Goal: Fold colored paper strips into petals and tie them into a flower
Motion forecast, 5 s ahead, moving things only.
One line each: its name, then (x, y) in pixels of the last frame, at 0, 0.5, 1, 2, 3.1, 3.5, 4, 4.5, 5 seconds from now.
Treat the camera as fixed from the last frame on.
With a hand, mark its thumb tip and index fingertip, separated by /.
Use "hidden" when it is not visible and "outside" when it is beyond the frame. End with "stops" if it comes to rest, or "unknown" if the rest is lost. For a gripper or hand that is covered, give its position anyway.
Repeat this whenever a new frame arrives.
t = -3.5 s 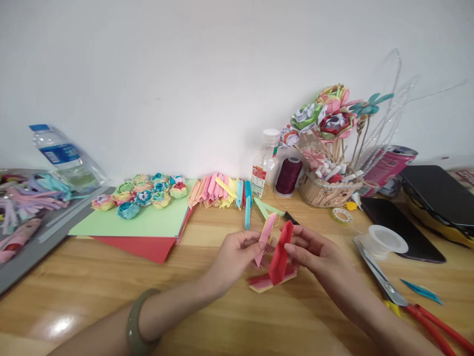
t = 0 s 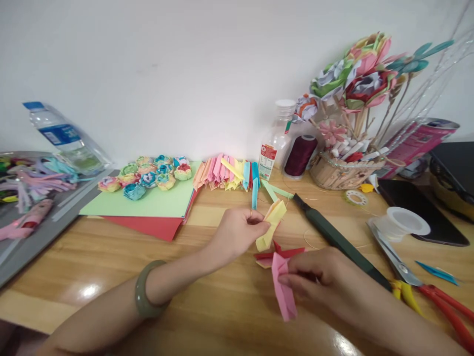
red folded paper petal: (278, 249) (278, 249) (278, 249) (278, 249) (284, 293) (275, 251) (286, 246) (278, 234) (278, 259)
pink folded paper petal: (284, 287) (292, 279) (287, 282) (275, 288) (275, 286) (279, 254) (289, 247) (275, 227) (281, 258)
yellow folded paper petal: (271, 226) (270, 226) (270, 226) (283, 239) (305, 240) (286, 247) (293, 246) (290, 241) (285, 262)
peach folded paper petal: (270, 211) (267, 211) (266, 211) (276, 223) (300, 237) hidden hidden hidden hidden
left hand: (271, 224)/(266, 234) (272, 224)/(265, 232) (271, 224)/(267, 231) (284, 238)/(278, 244) (275, 263)/(282, 267) (278, 242)/(280, 244) (295, 247)/(293, 240) (284, 227)/(290, 234) (287, 235)/(292, 249)
right hand: (282, 272)/(299, 300) (286, 265)/(295, 283) unknown

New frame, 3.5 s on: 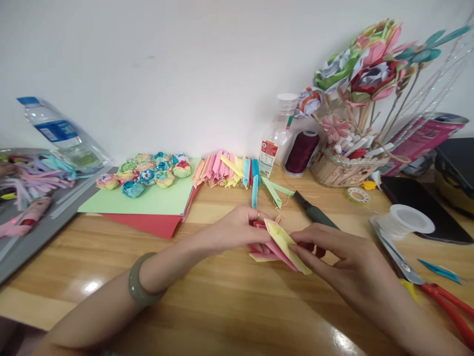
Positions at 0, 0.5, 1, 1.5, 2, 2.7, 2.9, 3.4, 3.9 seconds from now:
red folded paper petal: (276, 249) (287, 245) (280, 232) (279, 258) (278, 256) (284, 249) (293, 236) (292, 238) (293, 240)
pink folded paper petal: (280, 253) (290, 247) (277, 225) (282, 258) (280, 256) hidden hidden hidden hidden
yellow folded paper petal: (287, 246) (295, 245) (292, 239) (286, 262) (285, 264) (294, 248) (296, 244) (302, 234) (295, 245)
left hand: (279, 241)/(281, 243) (297, 246)/(294, 239) (286, 226)/(292, 233) (289, 233)/(293, 248) (299, 243)/(297, 252) (307, 247)/(298, 260) (303, 244)/(297, 251) (298, 250)/(297, 262) (297, 254)/(301, 249)
right hand: (293, 248)/(281, 247) (289, 241)/(299, 249) (291, 267)/(294, 214) (283, 298)/(280, 215) (282, 283)/(278, 213) (296, 232)/(296, 236) (303, 225)/(304, 228) (295, 246)/(284, 239) (294, 243)/(281, 236)

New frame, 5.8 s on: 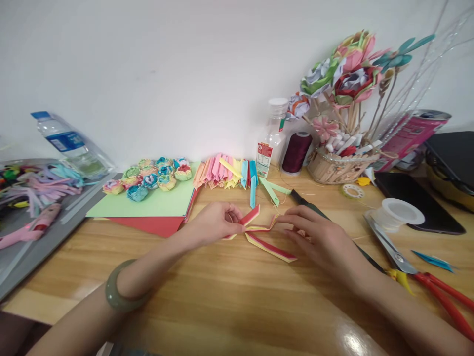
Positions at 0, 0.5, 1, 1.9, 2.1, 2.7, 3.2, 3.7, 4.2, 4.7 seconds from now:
red folded paper petal: (246, 220) (257, 212) (280, 213) (283, 206) (278, 214) (263, 195) (289, 211) (292, 213) (296, 216) (296, 221)
pink folded paper petal: hidden hidden hidden hidden hidden hidden (291, 210) (290, 213) (290, 216) (290, 220)
yellow folded paper petal: (249, 222) (259, 213) (283, 213) hidden hidden (267, 196) (292, 212) (291, 219) (288, 215) (286, 214)
stack of red, pink and yellow petals: (262, 226) (283, 209) (289, 214) (292, 206) (290, 212) (292, 224) (293, 236) stops
left hand: (248, 230)/(243, 227) (264, 219)/(262, 215) (289, 223)/(279, 215) (282, 217)/(284, 216) (284, 222)/(285, 221) (273, 202)/(266, 202) (291, 218)/(292, 227) (287, 217)/(292, 227) (301, 235)/(282, 221) (293, 225)/(278, 221)
right hand: (286, 229)/(274, 225) (289, 216)/(286, 221) (285, 220)/(283, 226) (292, 212)/(292, 216) (290, 213)/(290, 220) (292, 220)/(294, 223) (288, 215)/(285, 221) (295, 220)/(294, 227) (289, 218)/(292, 218) (295, 211)/(299, 210)

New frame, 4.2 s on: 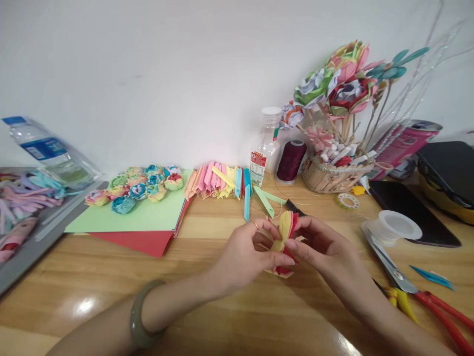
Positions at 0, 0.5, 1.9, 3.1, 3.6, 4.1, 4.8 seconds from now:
red folded paper petal: (292, 235) (292, 241) (282, 233) (275, 239) (273, 235) (267, 220) (258, 217)
pink folded paper petal: (286, 235) (285, 239) (282, 225) hidden (274, 225) (280, 221) (279, 223)
yellow folded paper petal: (284, 233) (281, 232) (282, 223) (275, 225) (303, 216) (283, 237) (278, 238)
left hand: (298, 259)/(277, 240) (289, 246)/(273, 239) (278, 236)/(270, 232) (278, 232)/(274, 228) (272, 226)/(274, 224) (272, 220)/(289, 227) (276, 227)/(285, 227)
right hand: (285, 239)/(288, 236) (290, 231)/(295, 228) (293, 232)/(290, 235) (289, 237)/(281, 235) (305, 227)/(301, 224) (289, 238)/(287, 240) (295, 228)/(297, 236)

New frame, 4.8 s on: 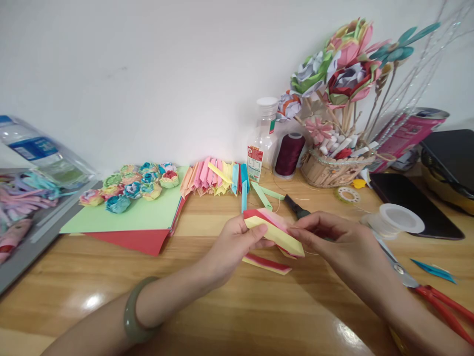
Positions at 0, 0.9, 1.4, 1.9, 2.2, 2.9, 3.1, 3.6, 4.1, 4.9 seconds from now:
red folded paper petal: (253, 214) (256, 215) (259, 214) (264, 217) (265, 219) (292, 228) (314, 213) (283, 244) (275, 235) (262, 222)
pink folded paper petal: (276, 220) (278, 220) (307, 205) (274, 238) (283, 248) (284, 249) (280, 246) (256, 227) (251, 221) hidden
yellow folded paper petal: (275, 235) (277, 233) (277, 234) (274, 225) (275, 229) (290, 242) (287, 238) hidden hidden (275, 235)
left hand: (272, 224)/(282, 223) (272, 222)/(287, 221) (270, 221)/(279, 216) (279, 231)/(287, 219) (276, 229)/(283, 216) (279, 231)/(283, 237) (276, 227)/(282, 230) (279, 232)/(285, 222) (269, 224)/(276, 217) (274, 224)/(266, 218)
right hand: (292, 225)/(294, 233) (295, 228)/(288, 221) (306, 216)/(305, 223) (288, 232)/(292, 240) (290, 233)/(281, 236) (295, 222)/(301, 237) (311, 211)/(311, 220) (286, 236)/(280, 231) (279, 246)/(268, 222) (279, 243)/(261, 220)

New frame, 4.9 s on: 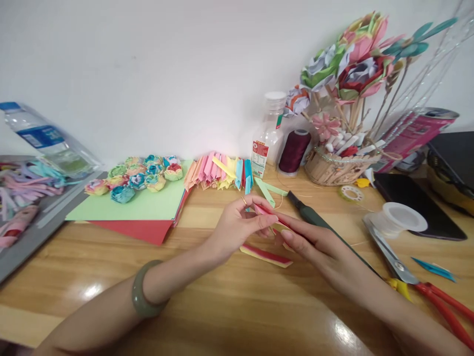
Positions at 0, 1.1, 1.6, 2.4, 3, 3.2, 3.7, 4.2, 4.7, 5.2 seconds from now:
red folded paper petal: (267, 215) hidden (284, 240) (284, 243) (280, 232) (280, 232) (280, 232) (280, 232) (280, 232) (256, 227)
pink folded paper petal: hidden (261, 206) (262, 200) (269, 200) hidden hidden hidden hidden hidden hidden
yellow folded paper petal: (279, 227) (283, 232) (286, 226) (286, 230) (289, 226) (289, 228) (271, 223) (270, 214) (239, 185) (231, 201)
peach folded paper petal: hidden hidden hidden (272, 221) (260, 227) (258, 229) (250, 226) (243, 222) stops
left hand: (280, 216)/(271, 211) (277, 217)/(271, 216) (282, 222)/(279, 223) (280, 222)/(282, 222) (265, 221)/(266, 225) (262, 219)/(264, 211) (278, 218)/(270, 215) (279, 218)/(275, 209) (248, 186)/(246, 185) (238, 200)/(240, 202)
right hand: (283, 234)/(266, 212) (286, 230)/(277, 236) (285, 228)/(285, 231) (288, 235)/(280, 232) (290, 224)/(283, 229) (289, 224)/(281, 226) (278, 236)/(275, 234) (279, 232)/(282, 242) (270, 224)/(262, 224) (271, 224)/(261, 226)

